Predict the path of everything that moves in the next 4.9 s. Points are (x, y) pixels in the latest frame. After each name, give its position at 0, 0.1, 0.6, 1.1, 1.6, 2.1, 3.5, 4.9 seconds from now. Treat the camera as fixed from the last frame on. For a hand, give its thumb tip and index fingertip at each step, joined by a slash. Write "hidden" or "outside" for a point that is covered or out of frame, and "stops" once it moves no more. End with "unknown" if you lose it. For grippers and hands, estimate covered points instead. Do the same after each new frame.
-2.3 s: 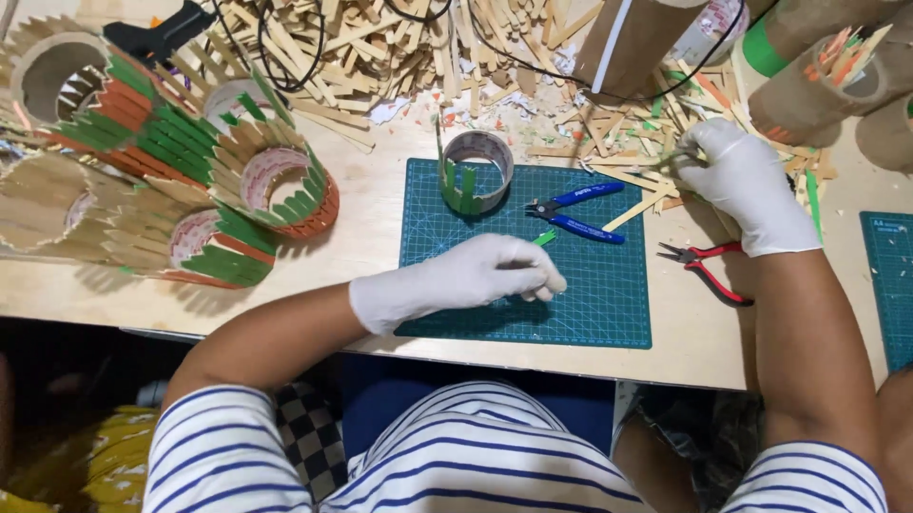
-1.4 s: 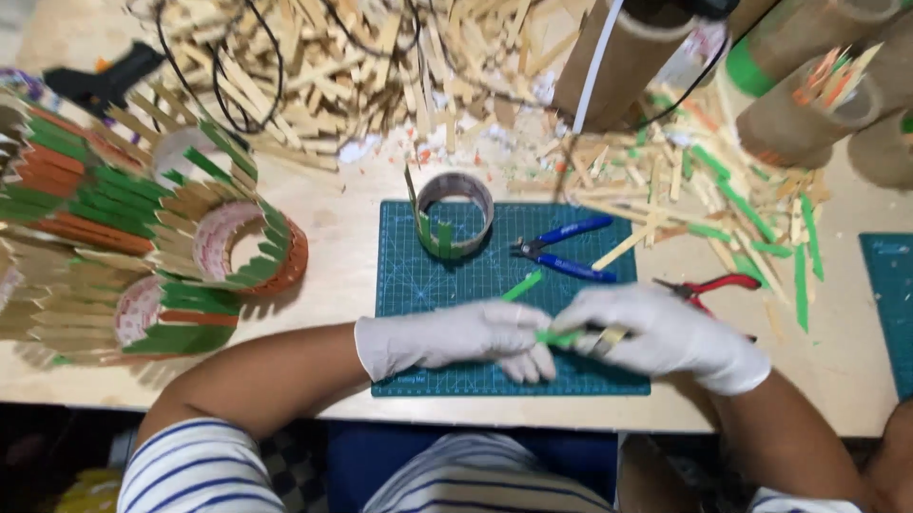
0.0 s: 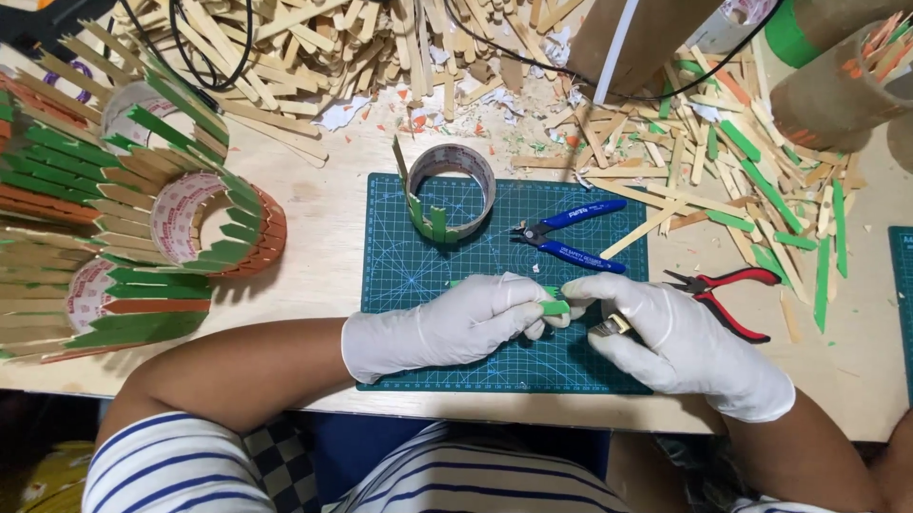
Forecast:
green craft stick: (552, 308) (551, 301) (558, 255) (555, 275) (557, 293) (560, 303) (558, 291) (560, 282)
metal nail clipper: (611, 325) (609, 323) (590, 300) (572, 278) (586, 294) (584, 309) (578, 296) (586, 289)
left hand: (544, 305)/(543, 333) (541, 298)/(549, 321) (545, 259)/(551, 291) (543, 271)/(544, 302) (548, 287)/(529, 318) (551, 300)/(531, 327) (548, 287)/(534, 318) (550, 285)/(553, 314)
right hand: (592, 334)/(570, 291) (600, 334)/(571, 287) (579, 263)/(563, 278) (580, 271)/(572, 290) (597, 285)/(579, 298) (594, 292)/(574, 308) (585, 290)/(563, 300) (608, 300)/(567, 296)

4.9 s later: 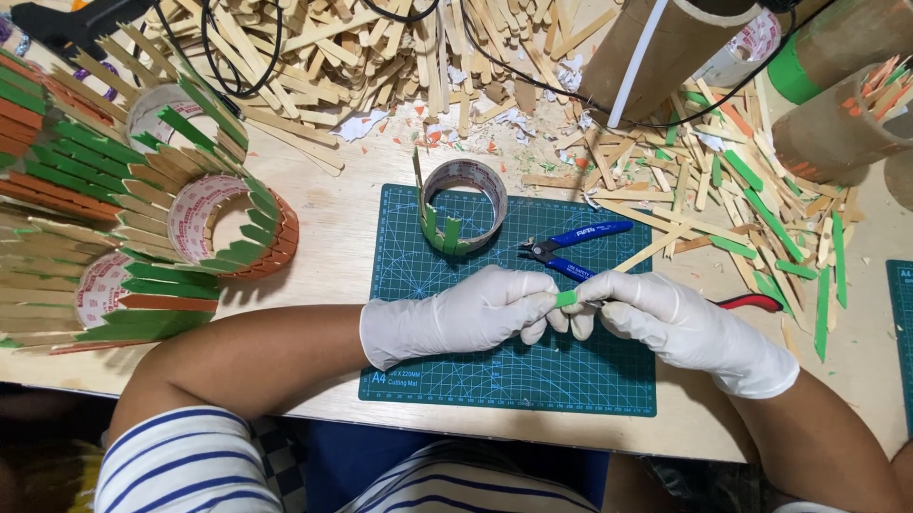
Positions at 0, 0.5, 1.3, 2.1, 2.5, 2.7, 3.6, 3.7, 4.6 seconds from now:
green craft stick: (565, 298) (564, 300) (563, 307) (565, 315) (566, 323) (565, 314) (567, 333) (564, 320) (557, 302)
metal nail clipper: (591, 305) (586, 306) (586, 313) (586, 320) (587, 328) (584, 318) (622, 320) (634, 310) (641, 315)
left hand: (555, 300)/(557, 329) (554, 301)/(549, 328) (551, 310)/(557, 335) (550, 318)/(554, 339) (552, 327)/(550, 348) (551, 321)/(556, 344) (555, 337)/(538, 363) (553, 324)/(539, 351) (550, 304)/(558, 331)
right hand: (612, 317)/(571, 311) (604, 320)/(562, 313) (594, 319)/(571, 327) (600, 331)/(572, 334) (596, 330)/(578, 337) (596, 326)/(570, 317) (610, 338)/(590, 346) (625, 327)/(593, 335) (618, 263)/(590, 268)

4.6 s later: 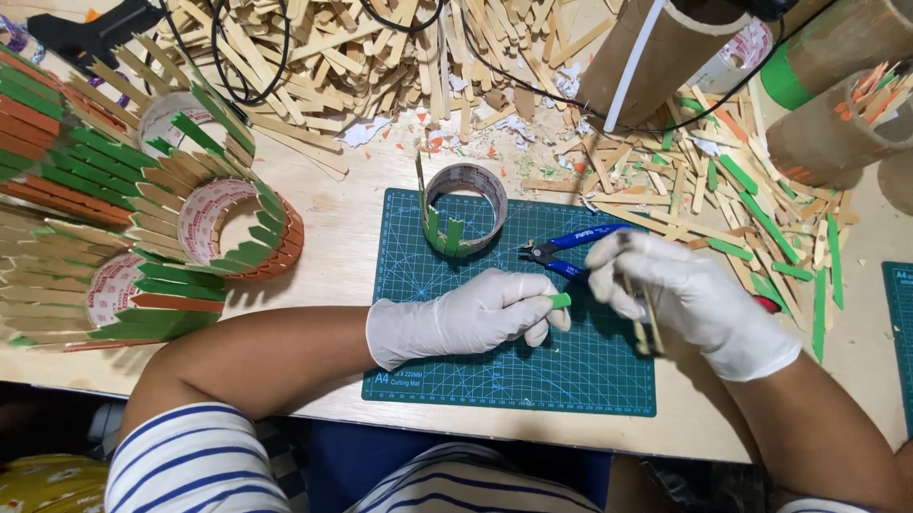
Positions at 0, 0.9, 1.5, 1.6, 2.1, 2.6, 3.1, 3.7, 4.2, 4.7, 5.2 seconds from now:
green craft stick: (559, 301) (552, 285) (552, 284) (553, 284) (561, 291) (564, 292) (564, 293) (563, 291) (563, 290) (561, 300) (562, 302)
metal nail clipper: (642, 313) (600, 298) (643, 272) (632, 279) (585, 298) (586, 300) (584, 302) (585, 300) (584, 297) (581, 307) (581, 310)
left hand: (553, 303)/(560, 329) (544, 291)/(562, 310) (543, 289)/(564, 309) (543, 288)/(564, 307) (554, 295)/(555, 323) (554, 294)/(575, 315) (557, 296)/(572, 315) (555, 293)/(571, 319) (555, 293)/(552, 331) (551, 304)/(575, 322) (548, 304)/(569, 327)
right hand: (618, 263)/(592, 268) (670, 332)/(630, 335) (620, 291)/(584, 286) (612, 294)/(578, 280) (591, 316)/(559, 278) (595, 314)/(563, 276) (600, 314)/(565, 278) (600, 310)/(563, 276) (596, 304)/(555, 273) (581, 314)/(560, 298) (576, 312)/(564, 312)

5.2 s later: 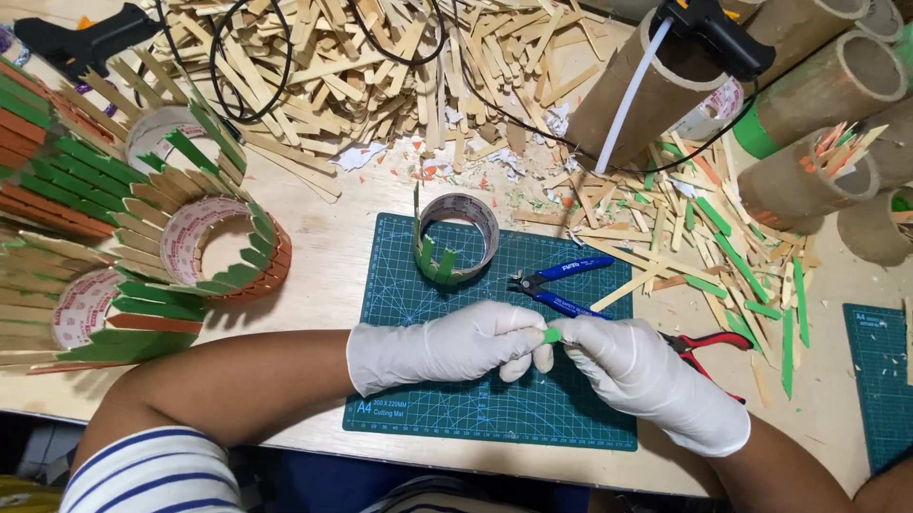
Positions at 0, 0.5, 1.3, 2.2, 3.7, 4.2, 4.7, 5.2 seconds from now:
green craft stick: (551, 335) (552, 339) (553, 341) (559, 349) (551, 351) (552, 353) (552, 361) (555, 364)
metal nail clipper: (568, 343) (568, 348) (569, 350) (576, 356) (568, 354) (569, 356) (569, 367) (570, 369)
left hand: (537, 337)/(556, 360) (545, 339)/(546, 375) (544, 341)/(548, 379) (548, 349)/(552, 384) (543, 350)/(536, 382) (543, 352)/(535, 386) (542, 362)/(532, 392) (542, 365)/(535, 397)
right hand: (563, 345)/(551, 344) (573, 351)/(547, 339) (568, 353)/(544, 351) (573, 363)/(552, 350) (574, 361)/(553, 349) (571, 362)/(554, 357) (570, 376)/(553, 360) (568, 378)/(546, 353)

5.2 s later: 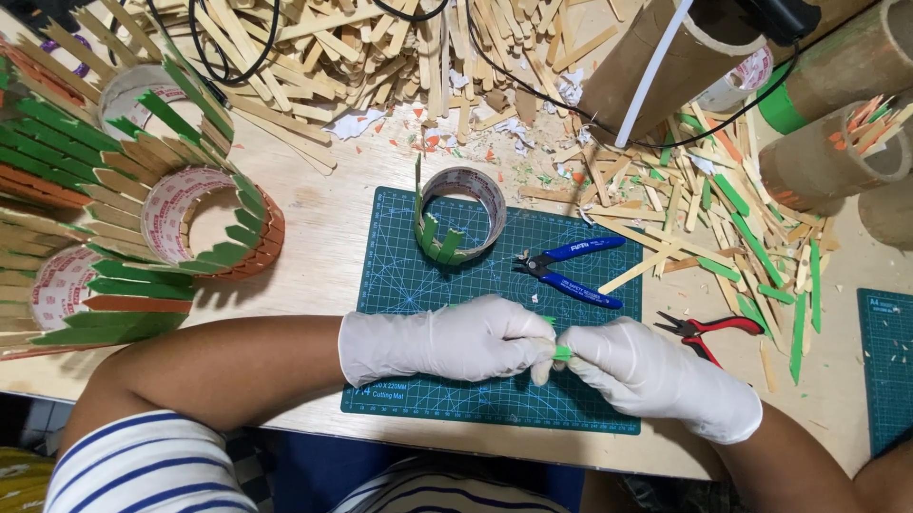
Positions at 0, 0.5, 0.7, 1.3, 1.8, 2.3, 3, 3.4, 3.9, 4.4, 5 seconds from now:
green craft stick: (562, 352) (562, 330) (561, 329) (562, 329) (556, 325) (562, 342) (558, 328) (558, 332) (559, 332) (560, 338) (561, 341)
metal nail clipper: (578, 358) (589, 339) (587, 333) (585, 331) (598, 322) (600, 334) (579, 333) (576, 337) (576, 337) (579, 341) (578, 345)
left hand: (548, 353)/(541, 386) (546, 330)/(546, 357) (543, 331)/(544, 351) (545, 334)/(543, 339) (546, 324)/(544, 345) (552, 343)/(547, 363) (546, 329)/(548, 357) (550, 332)/(546, 363) (549, 333)/(545, 362) (548, 340)/(554, 367) (551, 342)/(548, 377)
right hand: (574, 366)/(553, 341) (590, 352)/(568, 326) (592, 349)/(567, 327) (586, 345)/(563, 325) (597, 333)/(567, 320) (570, 348)/(560, 348) (578, 340)/(564, 323) (575, 345)/(558, 335) (574, 344)/(557, 335) (576, 345)/(558, 338) (572, 351)/(553, 348)

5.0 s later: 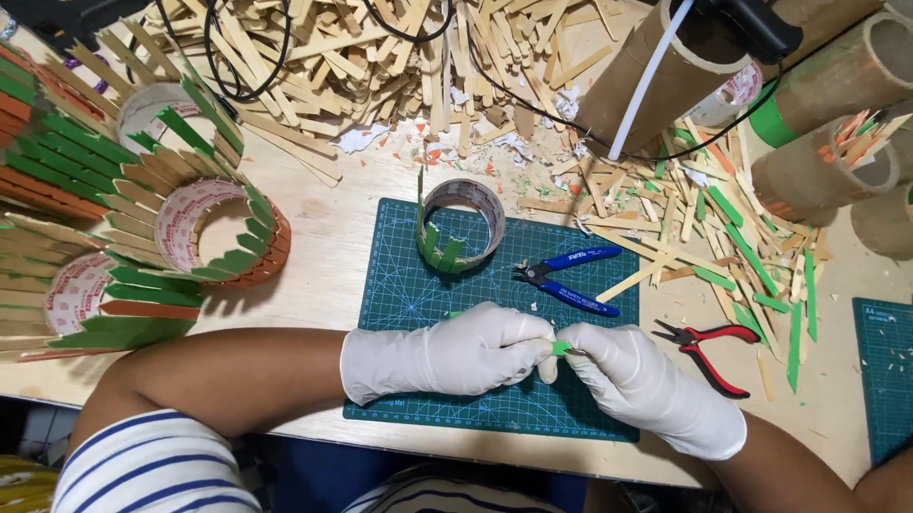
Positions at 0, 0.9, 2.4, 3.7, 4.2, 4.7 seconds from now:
green craft stick: (559, 348) (561, 351) (561, 365) (557, 381) (560, 384) (557, 390)
left hand: (550, 348)/(547, 383) (549, 349)/(546, 384) (547, 361)/(536, 391) (547, 373)/(530, 405) stops
right hand: (570, 358)/(552, 355) (564, 358)/(553, 361) (581, 374)/(561, 368) (572, 390)/(551, 360) (570, 395)/(563, 396) (569, 401)/(568, 402)

